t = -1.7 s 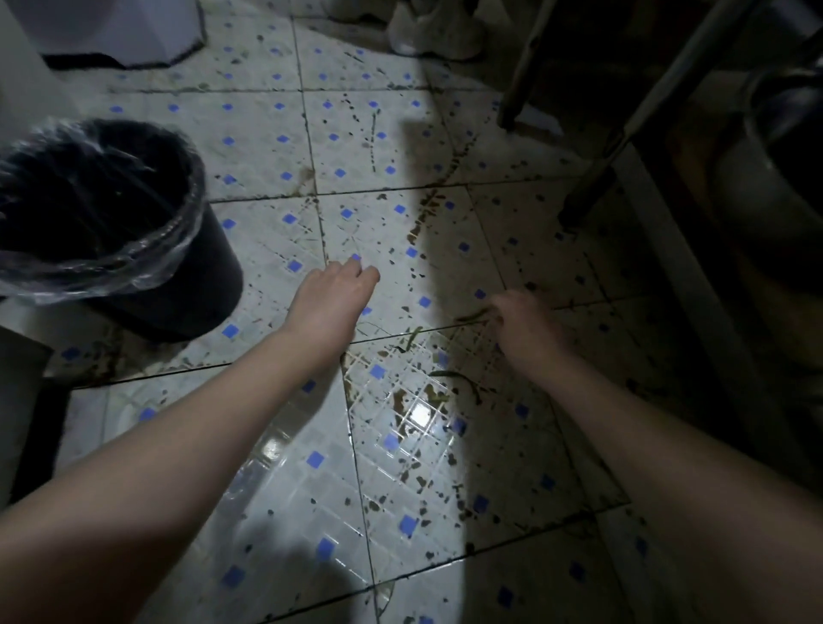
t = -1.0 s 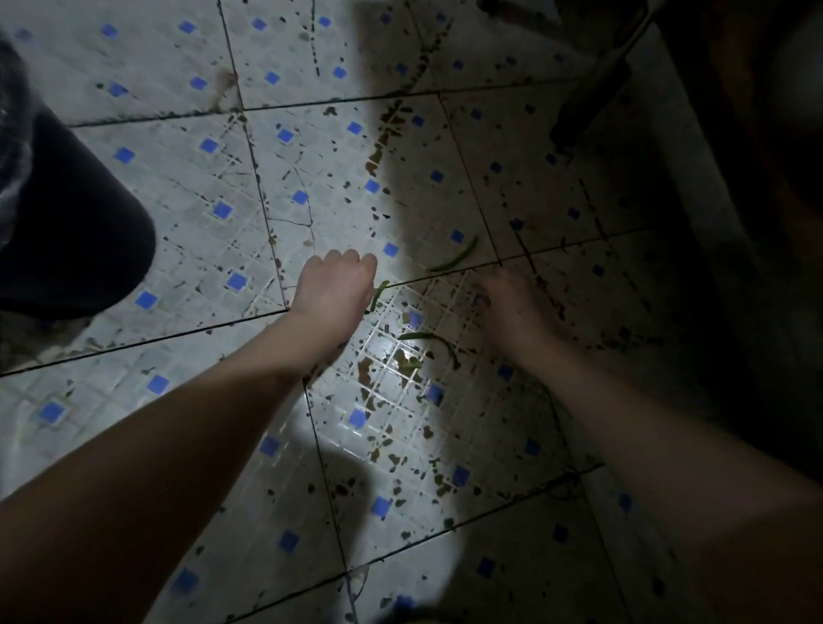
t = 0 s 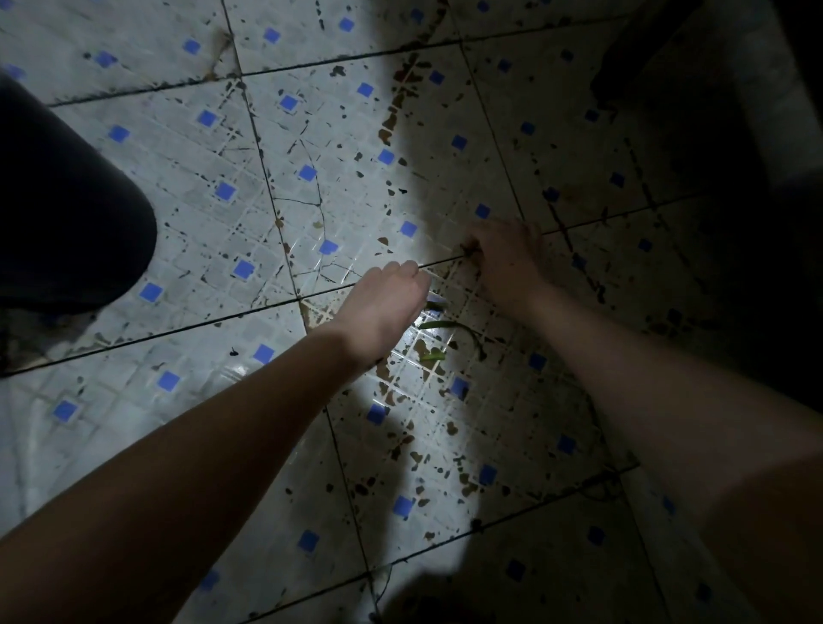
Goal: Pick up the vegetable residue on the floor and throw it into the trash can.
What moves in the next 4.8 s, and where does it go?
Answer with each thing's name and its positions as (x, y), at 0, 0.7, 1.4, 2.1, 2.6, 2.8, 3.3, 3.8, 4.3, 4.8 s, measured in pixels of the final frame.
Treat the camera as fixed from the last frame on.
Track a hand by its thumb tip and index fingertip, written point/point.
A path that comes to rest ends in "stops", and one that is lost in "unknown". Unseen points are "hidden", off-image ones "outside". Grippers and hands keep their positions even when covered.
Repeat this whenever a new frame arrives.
green vegetable strip: (468, 251) (491, 274) (493, 312) (494, 321) (471, 317) (435, 315) (357, 291) (356, 279) (346, 267) (221, 191)
long curved green vegetable strip: (458, 327) (458, 327) (467, 371) (471, 365) (411, 333) (371, 324) (276, 314) (263, 311) (216, 299) (26, 194)
left hand: (419, 284)/(421, 288) (421, 322)/(441, 318) (414, 344)/(443, 335) (406, 351)/(443, 336) (349, 339)/(381, 311) (306, 341)/(335, 308) (218, 332)/(243, 313) (208, 327)/(229, 309) (162, 324)/(188, 291) outside
right hand: (483, 256)/(471, 253) (506, 279)/(492, 273) (509, 325)/(494, 311) (507, 330)/(496, 321) (487, 327)/(474, 321) (461, 317)/(452, 320) (395, 287)/(376, 281) (393, 299)/(366, 281) (392, 280)/(356, 265) (291, 192)/(234, 172)

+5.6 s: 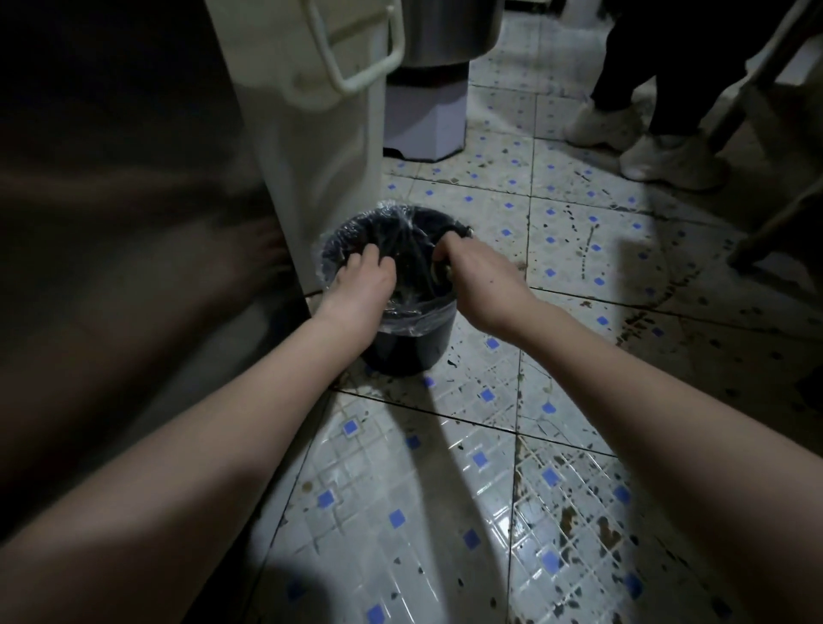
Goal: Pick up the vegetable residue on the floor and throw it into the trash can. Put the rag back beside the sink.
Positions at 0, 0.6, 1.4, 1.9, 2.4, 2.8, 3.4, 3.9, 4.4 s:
left hand: (356, 301)/(383, 263) (343, 307)/(366, 271) (424, 324)/(450, 291) (464, 365)/(489, 322) (500, 305)/(531, 254) outside unknown
right hand: (466, 274)/(444, 252) (456, 291)/(428, 274) (582, 367)/(551, 336) (597, 460)/(557, 399) (760, 481)/(663, 370) unknown

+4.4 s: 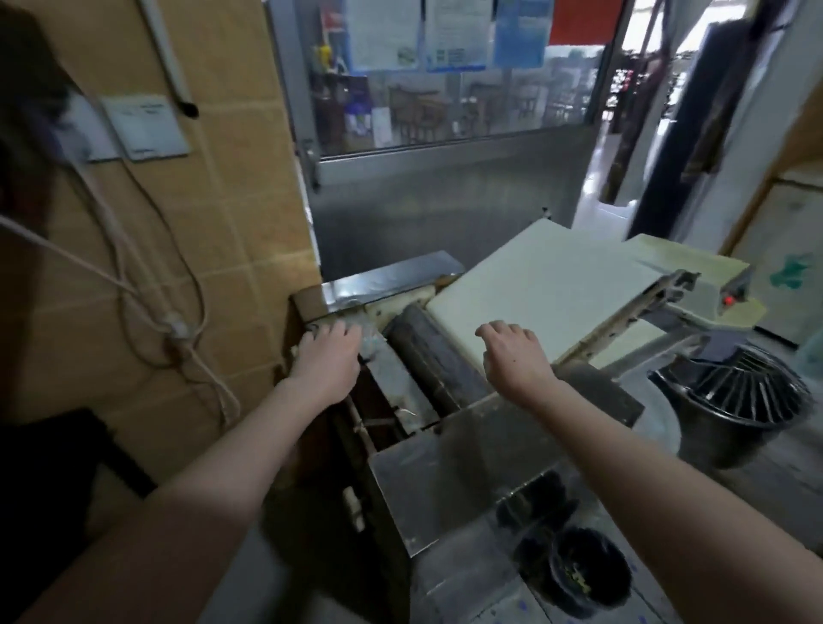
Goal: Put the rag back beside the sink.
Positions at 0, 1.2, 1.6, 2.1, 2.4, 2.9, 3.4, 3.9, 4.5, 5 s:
left hand: (350, 350)/(355, 332) outside unknown
right hand: (494, 350)/(480, 332) outside outside unknown

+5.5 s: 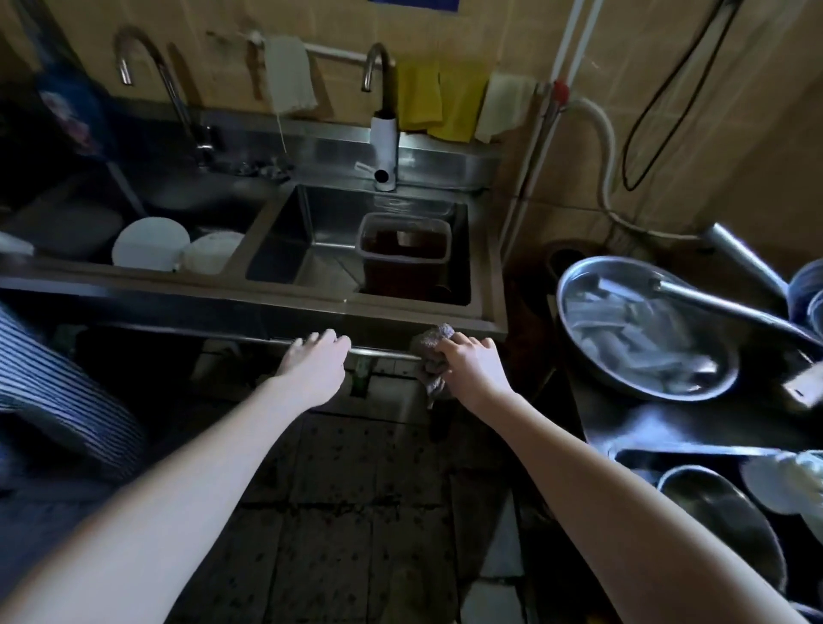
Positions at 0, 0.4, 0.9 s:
gray rag: (433, 355) (431, 309) (433, 305)
left hand: (336, 356)/(343, 346) (344, 322)/(349, 316) (346, 303)/(352, 296)
right hand: (449, 368)/(436, 347) (446, 314)/(437, 298) (446, 309)/(439, 291)

